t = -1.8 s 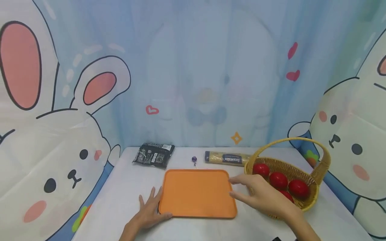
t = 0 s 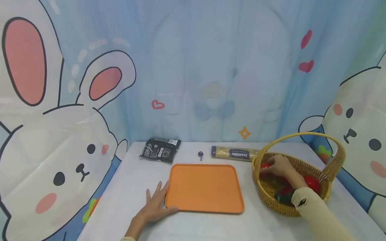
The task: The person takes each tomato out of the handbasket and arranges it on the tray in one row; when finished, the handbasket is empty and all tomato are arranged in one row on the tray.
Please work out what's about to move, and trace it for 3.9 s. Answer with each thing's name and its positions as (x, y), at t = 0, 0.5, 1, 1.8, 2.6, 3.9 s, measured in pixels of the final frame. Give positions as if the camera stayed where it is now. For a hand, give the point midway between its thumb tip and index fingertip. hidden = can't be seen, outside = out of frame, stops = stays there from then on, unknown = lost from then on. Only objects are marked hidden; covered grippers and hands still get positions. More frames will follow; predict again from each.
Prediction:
red tomato: (267, 169) (270, 165) (278, 167) (241, 174) (192, 173) (178, 180)
right hand: (271, 167) (276, 162) (284, 162) (249, 170) (200, 168) (187, 176)

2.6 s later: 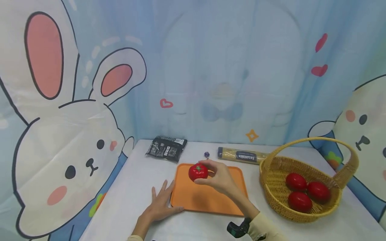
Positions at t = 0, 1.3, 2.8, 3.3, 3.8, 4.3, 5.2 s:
red tomato: (198, 173) (183, 180) stops
red tomato: (296, 182) (296, 182) (296, 182) (296, 182) (296, 182) (295, 180) (277, 179)
right hand: (207, 169) (193, 176) (246, 192) (300, 175) (304, 166) (299, 176) (281, 175)

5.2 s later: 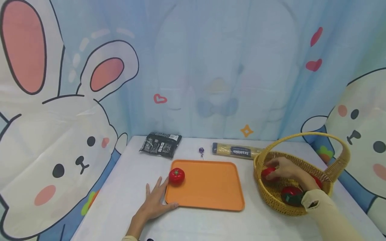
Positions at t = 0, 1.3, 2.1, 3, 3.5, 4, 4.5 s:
red tomato: (270, 175) (275, 178) (213, 181) (194, 178) stops
right hand: (275, 170) (278, 175) (220, 178) (202, 175) (202, 173) (204, 171) (217, 185)

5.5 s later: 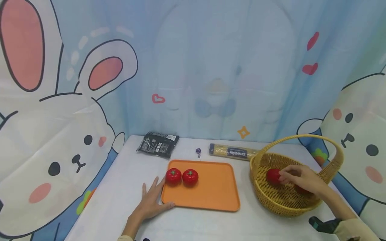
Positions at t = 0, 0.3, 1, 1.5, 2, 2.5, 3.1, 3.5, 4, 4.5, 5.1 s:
red tomato: (275, 177) (267, 168) (267, 168) (265, 168) (263, 172) (263, 169) (263, 174) (263, 175) (264, 172) (266, 169) (271, 173)
red tomato: (303, 187) (302, 185) (282, 172) stops
right hand: (289, 175) (299, 167) unknown

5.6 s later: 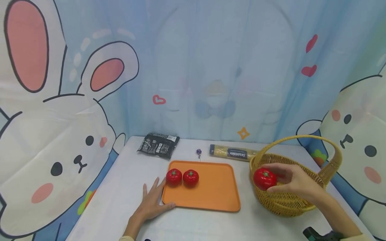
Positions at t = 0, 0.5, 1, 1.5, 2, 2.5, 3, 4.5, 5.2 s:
red tomato: (265, 179) (242, 178) (223, 177) (213, 178) (209, 177) stops
right hand: (271, 175) (250, 175) (232, 174) (222, 175) (219, 174) (219, 174) (219, 174) (281, 158) (288, 161)

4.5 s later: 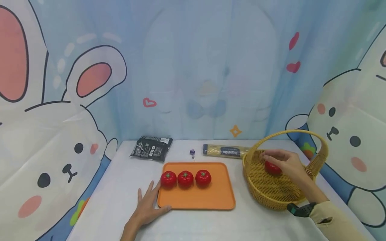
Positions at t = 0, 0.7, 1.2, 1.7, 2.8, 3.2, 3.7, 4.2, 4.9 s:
red tomato: (273, 167) (274, 167) (256, 168) (255, 171) (257, 173) (258, 178) (268, 177) (267, 179) (260, 178)
right hand: (273, 153) (280, 157) (270, 159) (264, 162) (265, 164) (264, 168) (282, 163) (271, 170) (266, 174)

